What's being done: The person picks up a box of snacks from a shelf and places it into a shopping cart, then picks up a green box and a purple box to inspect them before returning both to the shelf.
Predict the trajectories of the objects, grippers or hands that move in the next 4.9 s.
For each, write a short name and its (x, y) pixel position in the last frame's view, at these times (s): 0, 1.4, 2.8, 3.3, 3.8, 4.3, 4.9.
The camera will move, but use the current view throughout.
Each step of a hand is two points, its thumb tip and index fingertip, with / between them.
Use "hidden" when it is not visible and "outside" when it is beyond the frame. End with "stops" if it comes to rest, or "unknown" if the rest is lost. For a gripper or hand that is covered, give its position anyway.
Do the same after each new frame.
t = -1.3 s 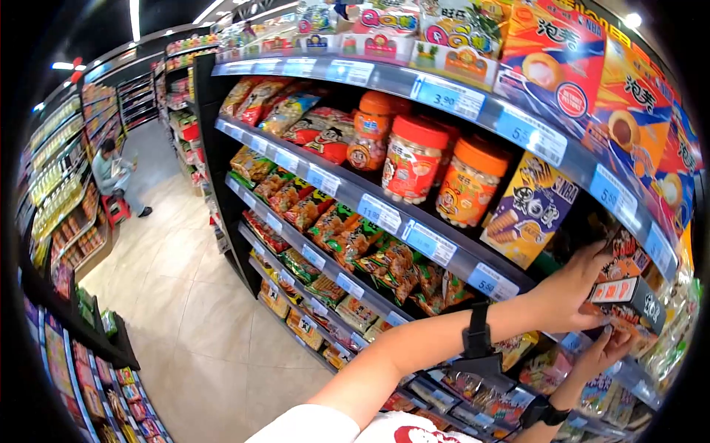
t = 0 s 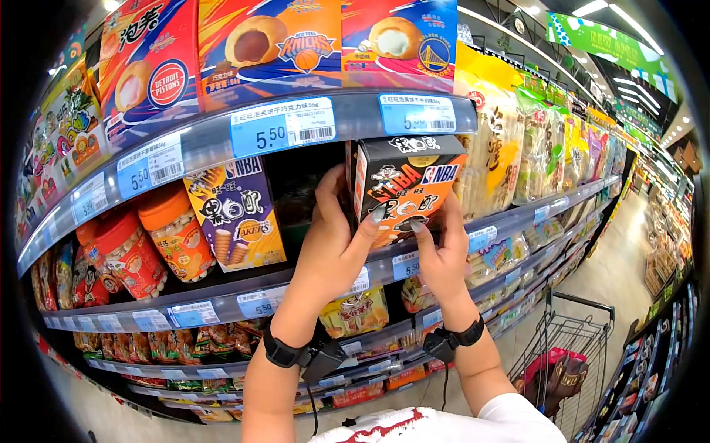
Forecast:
wire shopping cart: (560, 371) (560, 371) (560, 371) (622, 360) (618, 335) (621, 336) (624, 331)
right hand: (416, 222)/(437, 184) (389, 344)/(404, 319) (529, 399)/(535, 388) (575, 403)/(580, 396) (572, 381)/(576, 375) (566, 392)/(570, 387) (548, 410)/(553, 405)

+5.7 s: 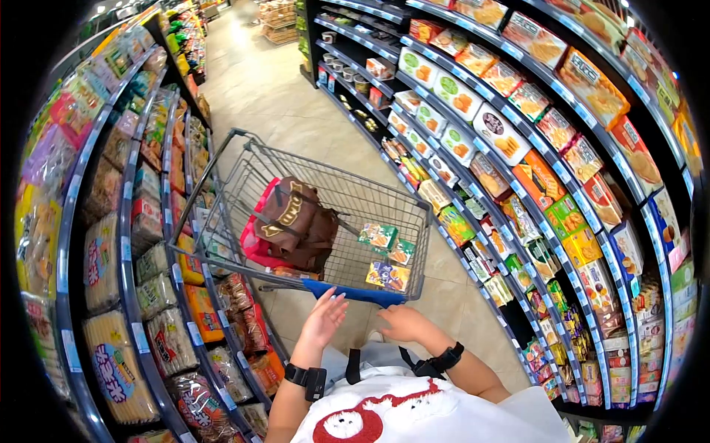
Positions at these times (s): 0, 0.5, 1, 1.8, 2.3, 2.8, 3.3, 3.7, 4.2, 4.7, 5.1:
green NBA snack box: (377, 235) (377, 235) (376, 235) (369, 233) (386, 238) (414, 252) (369, 377) outside outside outside (353, 432)
wire shopping cart: (308, 227) (309, 224) (309, 224) (309, 224) (309, 224) (312, 226) (289, 218) stops
left hand: (328, 298)/(334, 290) (347, 258)/(354, 259) (363, 244)/(368, 252) (371, 238)/(378, 247) (379, 251)/(387, 259) (408, 292)/(390, 282) (388, 389)/(379, 387) outside (473, 428)/(473, 424) outside (385, 441)/(375, 439)
right hand: (381, 330)/(379, 316) (390, 276)/(389, 266) (395, 244)/(405, 239) (385, 232)/(387, 232) (396, 233)/(392, 237) (427, 244)/(420, 246) (398, 371)/(374, 370) outside outside (371, 433)/(358, 434) (367, 412)/(347, 415)

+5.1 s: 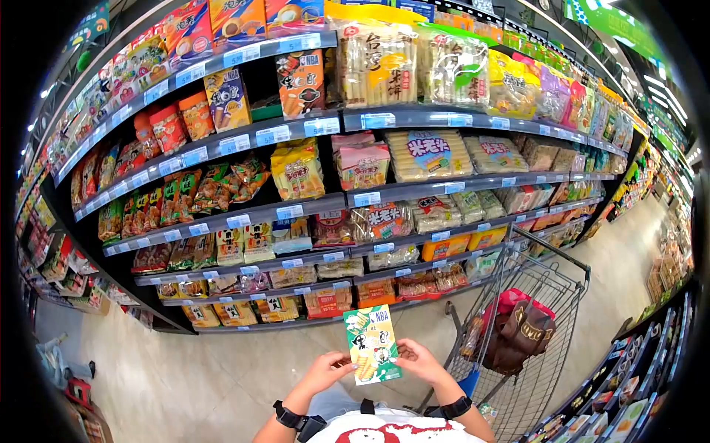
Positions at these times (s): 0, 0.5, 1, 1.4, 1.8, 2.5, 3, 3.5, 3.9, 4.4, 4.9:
green NBA snack box: (372, 344) (305, 278) (252, 193) (276, 141) (289, 128) (293, 120) (280, 113) (272, 110) (269, 96) (260, 97) (260, 90)
left hand: (355, 367)/(354, 359) (280, 294)/(281, 272) (233, 201)/(235, 183) (256, 148)/(242, 107) (271, 134)/(257, 97) (278, 134)/(264, 118) (267, 131)/(262, 117) (238, 128)/(229, 120) (247, 119)/(237, 110) (246, 121)/(237, 115) (243, 122)/(241, 108)
right hand: (393, 361)/(392, 345) (319, 290)/(314, 273) (271, 194)/(269, 175) (278, 137)/(287, 116) (289, 121)/(301, 103) (287, 115)/(304, 94) (276, 108)/(288, 90) (270, 113)/(274, 98) (268, 110)/(278, 88) (268, 109)/(283, 95) (278, 103)/(284, 97)

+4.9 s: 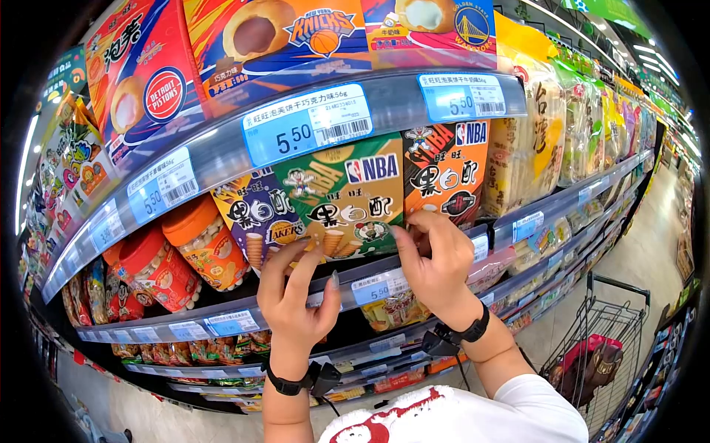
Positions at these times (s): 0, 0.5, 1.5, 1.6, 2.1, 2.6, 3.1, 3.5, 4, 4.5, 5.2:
purple and yellow NBA snack box: (257, 216) (257, 216) (266, 213) (267, 212) (275, 211) (280, 215) (275, 212) (275, 213) (267, 218) (248, 228) (288, 212)
left hand: (324, 277)/(315, 251) (330, 276)/(327, 253) (335, 268)/(304, 219) (336, 269)/(305, 218) (332, 274)/(308, 219) (315, 276)/(303, 260) (325, 289)/(308, 259) (324, 290)/(297, 252) (320, 287)/(296, 256) (319, 290)/(299, 271) (326, 294)/(304, 280)
right hand: (391, 229)/(411, 219) (388, 251)/(396, 239) (386, 276)/(405, 231) (386, 277)/(405, 231) (385, 278)/(399, 232) (380, 277)/(395, 240) (382, 274)/(395, 243) (381, 275)/(392, 242) (377, 290)/(378, 262) (239, 226)/(231, 191) (230, 167)/(242, 137)

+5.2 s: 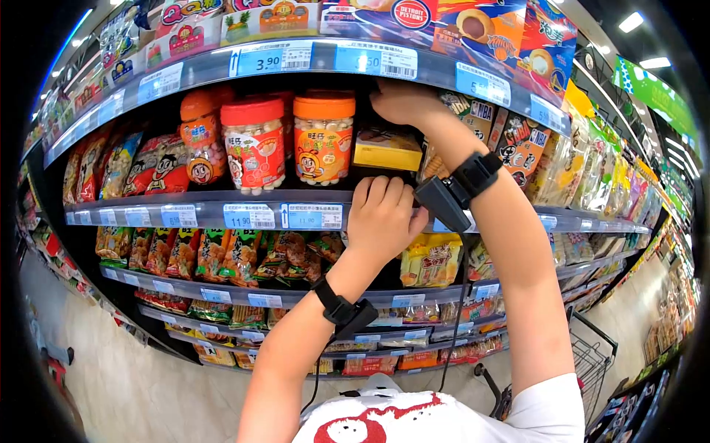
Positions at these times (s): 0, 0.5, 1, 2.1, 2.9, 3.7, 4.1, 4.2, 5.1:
purple and yellow NBA snack box: (387, 147) (382, 149) (384, 140) (400, 149) (437, 153) (426, 123) (411, 131) (412, 130) (402, 134)
left hand: (419, 210)/(407, 193) (419, 215)/(404, 195) (419, 212)/(399, 183) (417, 205)/(414, 170) (400, 189)/(392, 169) (349, 174)/(351, 129) (359, 165)/(347, 120) (362, 163)/(350, 120) (382, 173)/(360, 124)
right hand: (369, 90)/(377, 76) (355, 126)/(364, 134) (351, 107)/(359, 117) (367, 114)/(377, 118) (437, 156)/(496, 73) (400, 135)/(491, 99) (364, 146)/(422, 101) (367, 148)/(422, 101) (436, 179)/(464, 150)

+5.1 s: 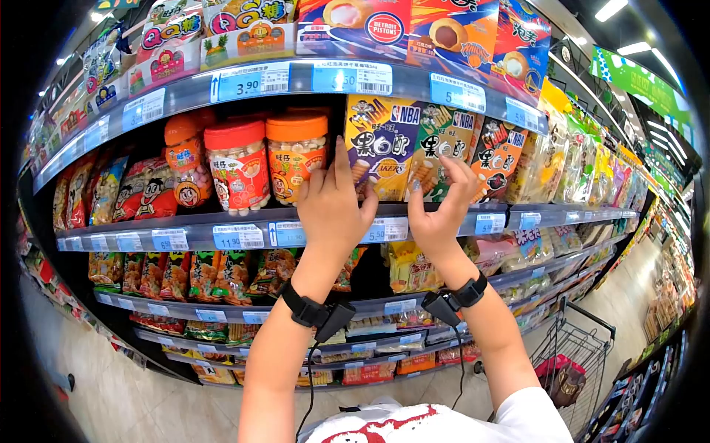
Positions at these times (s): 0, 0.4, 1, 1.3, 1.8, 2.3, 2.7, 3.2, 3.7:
left hand: (364, 186)/(339, 140) (374, 185)/(342, 142) (372, 182)/(343, 139) (373, 181)/(369, 144) (364, 191)/(364, 162) stops
right hand: (417, 188)/(441, 158) (422, 201)/(425, 195) (420, 200)/(423, 197) (418, 200)/(424, 199) (417, 201)/(424, 200) (427, 203)/(438, 191) (465, 188)/(518, 167) (475, 196)/(523, 164) (463, 183)/(521, 163)

